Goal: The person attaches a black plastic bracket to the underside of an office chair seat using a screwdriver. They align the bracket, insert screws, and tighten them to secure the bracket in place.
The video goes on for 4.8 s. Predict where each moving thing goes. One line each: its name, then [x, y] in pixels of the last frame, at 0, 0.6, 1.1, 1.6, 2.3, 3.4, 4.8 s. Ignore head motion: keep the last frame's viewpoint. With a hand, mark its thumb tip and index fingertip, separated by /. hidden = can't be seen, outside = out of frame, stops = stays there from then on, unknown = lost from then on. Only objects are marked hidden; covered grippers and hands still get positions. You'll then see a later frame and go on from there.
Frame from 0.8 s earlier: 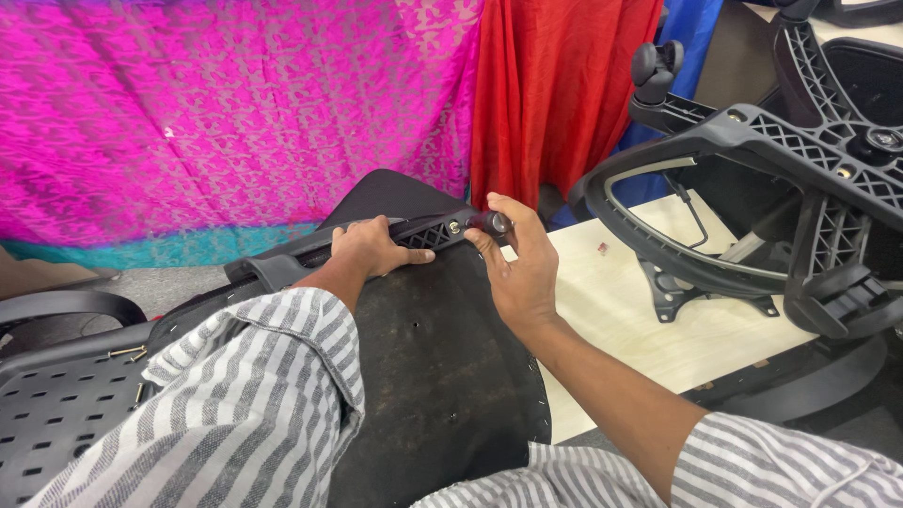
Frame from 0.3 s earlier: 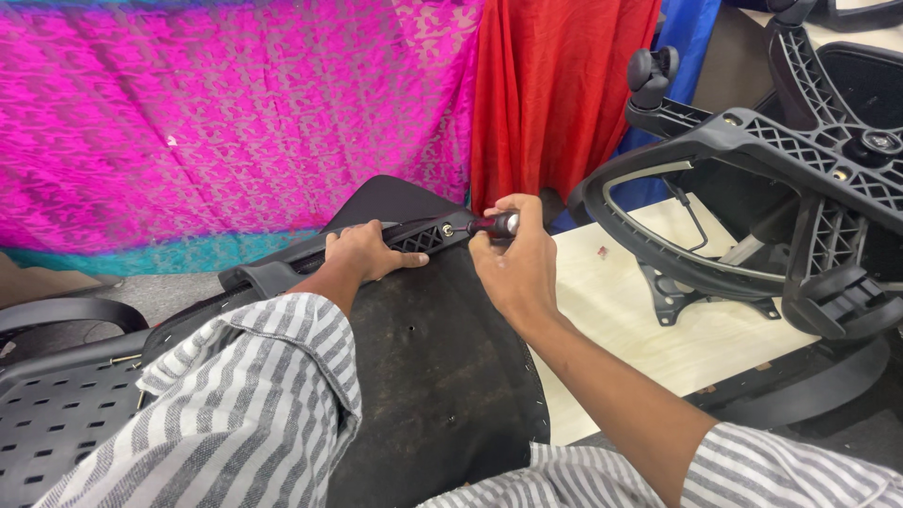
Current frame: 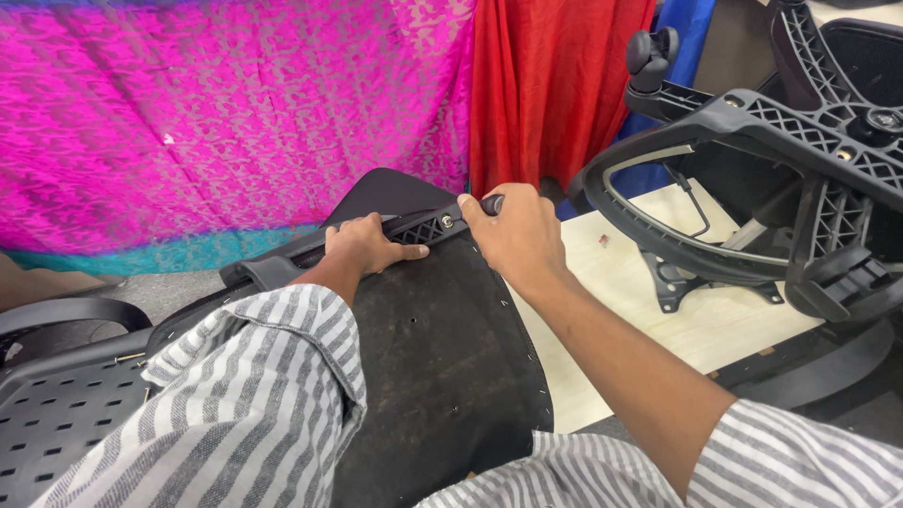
screwdriver with dark red and black handle: [490, 206] [471, 206] [466, 209] [467, 210] [468, 211] hidden [472, 198]
right hand: [467, 205]/[487, 229] [481, 211]/[472, 198] [473, 190]/[501, 193] [463, 209]/[490, 212] [482, 221]/[495, 209] [451, 192]/[468, 173] [469, 213]/[474, 193]

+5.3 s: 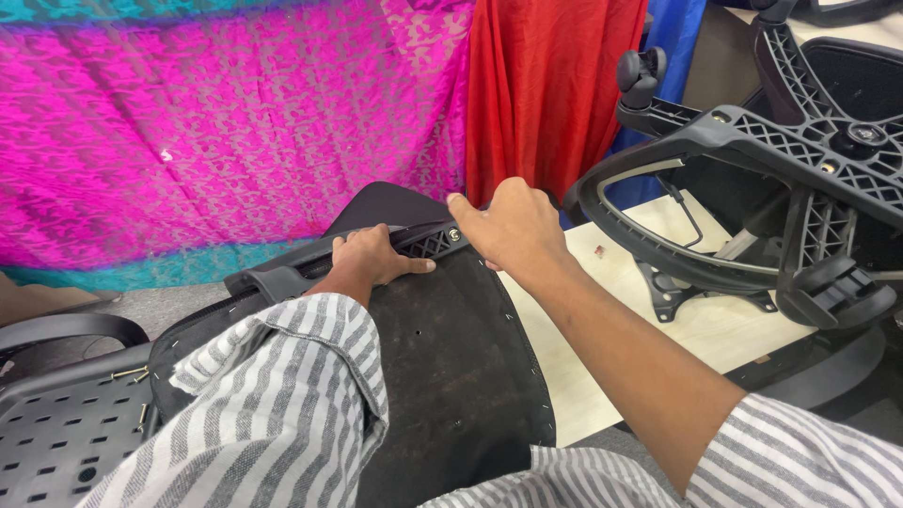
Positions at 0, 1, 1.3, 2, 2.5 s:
right hand: [460, 208]/[491, 244] [476, 213]/[507, 213] [479, 226]/[485, 209] [479, 207]/[503, 199] [473, 212]/[492, 195]

